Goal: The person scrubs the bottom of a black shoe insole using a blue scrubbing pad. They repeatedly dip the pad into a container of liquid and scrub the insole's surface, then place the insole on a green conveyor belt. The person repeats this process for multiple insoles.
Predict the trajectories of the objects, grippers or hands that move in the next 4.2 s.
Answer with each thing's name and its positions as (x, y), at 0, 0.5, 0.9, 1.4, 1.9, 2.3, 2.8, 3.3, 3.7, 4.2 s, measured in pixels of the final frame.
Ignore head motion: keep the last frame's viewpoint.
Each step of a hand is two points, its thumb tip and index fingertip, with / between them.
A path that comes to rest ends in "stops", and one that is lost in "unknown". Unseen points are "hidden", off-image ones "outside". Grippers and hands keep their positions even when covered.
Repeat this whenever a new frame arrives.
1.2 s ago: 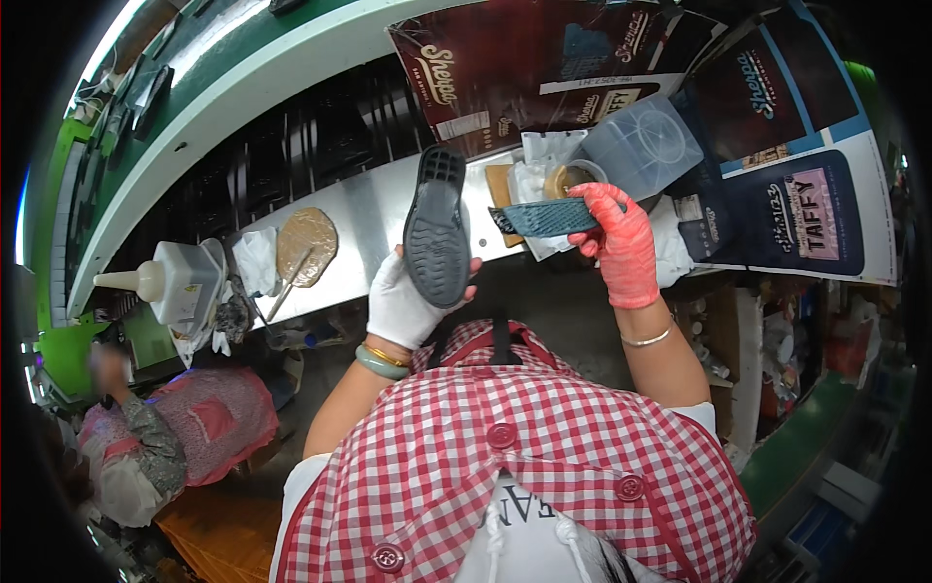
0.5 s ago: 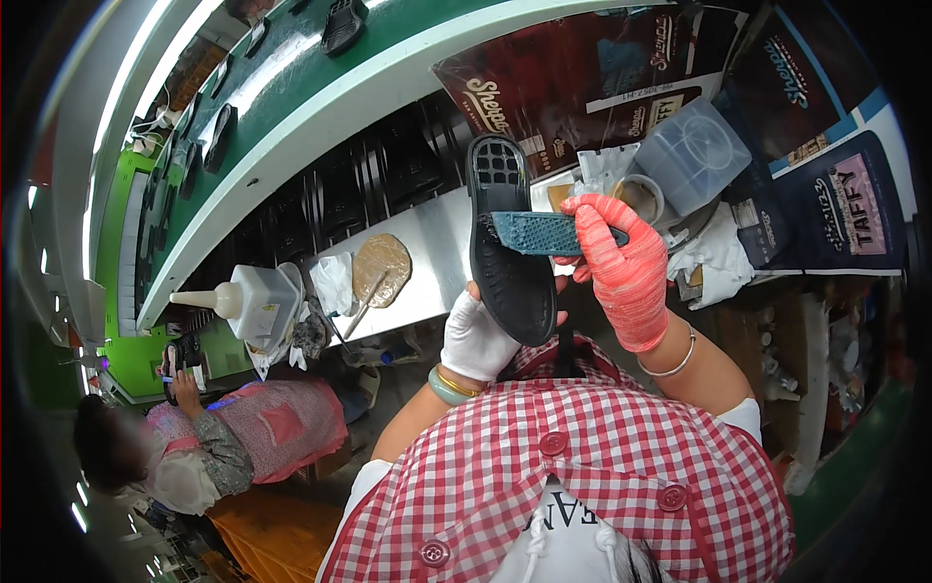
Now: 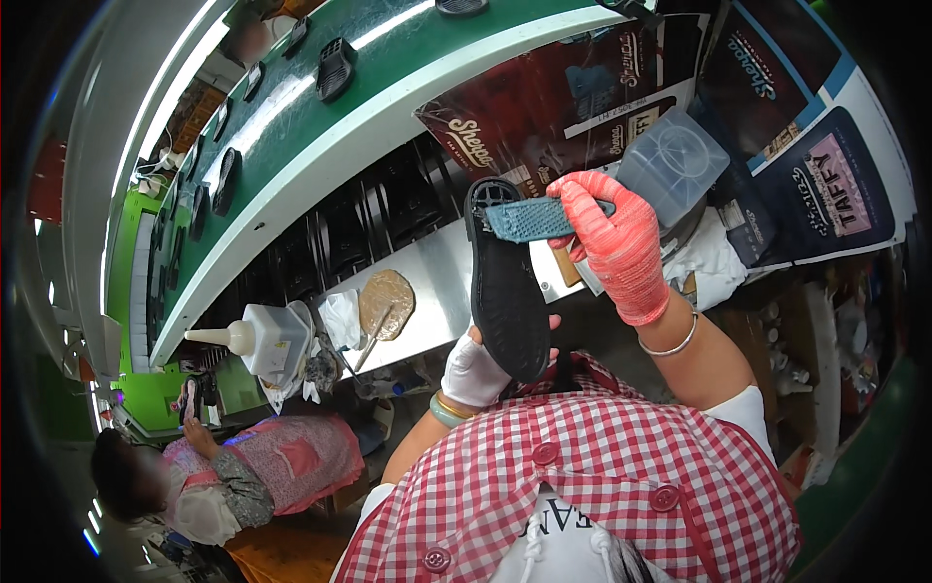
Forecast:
black shoe insole: (507, 280) (499, 270) (523, 284) (529, 334) (532, 344) (520, 346) (515, 342) (447, 293) (379, 359) (343, 310)
blue scrubbing pad: (534, 219) (518, 311) (513, 341) (498, 348) (519, 347) (543, 337) (487, 335) (552, 217) (579, 209) (540, 205)
left hand: (471, 328)/(520, 291) (452, 304)/(503, 279) (464, 302)/(509, 286) (487, 304)/(527, 313) (481, 308)/(520, 323) (475, 310)/(512, 336) (480, 307)/(520, 323) (464, 337)/(439, 275) (353, 367)/(320, 341) (329, 293)/(271, 271)
right hand: (566, 193)/(551, 195) (544, 280)/(532, 286) (530, 312)/(521, 316) (497, 320)/(501, 321) (519, 317)/(518, 325) (546, 313)/(541, 315) (529, 350)/(516, 330) (614, 200)/(595, 189) (623, 172)/(608, 171) (582, 171)/(567, 177)

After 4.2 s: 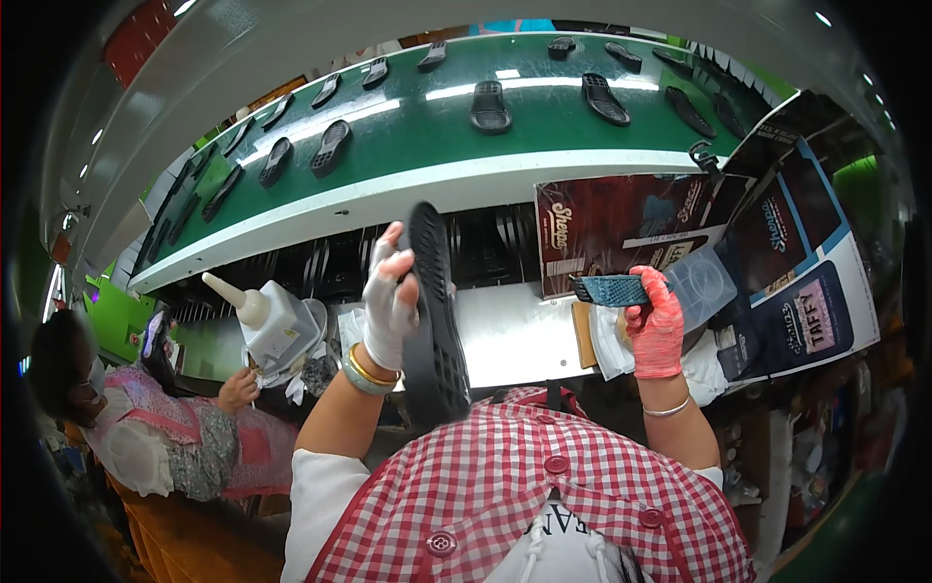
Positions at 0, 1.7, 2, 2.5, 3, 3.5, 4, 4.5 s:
black shoe insole: (434, 318) (422, 121) (422, 121) (422, 121) hidden hidden hidden hidden
black shoe insole: hidden (497, 324) (543, 351) (541, 355) (527, 352) (529, 345) (526, 335) (546, 368)
blue scrubbing pad: (615, 290) (661, 322) (653, 326) (651, 329) (591, 347) (556, 345) (545, 373) (544, 380)
left hand: (448, 296)/(417, 253) (478, 355)/(485, 319) (516, 356)/(537, 348) (522, 363)/(533, 347) (476, 350)/(518, 347) (472, 345)/(519, 339) (472, 338)/(519, 326) (496, 338)/(550, 352)
right hand: (652, 274)/(640, 275) (677, 315)/(675, 316) (664, 321)/(664, 319) (664, 326)/(662, 323) (625, 332)/(613, 332) (584, 329)/(572, 330) (568, 362)/(559, 360) (560, 354)/(553, 363)

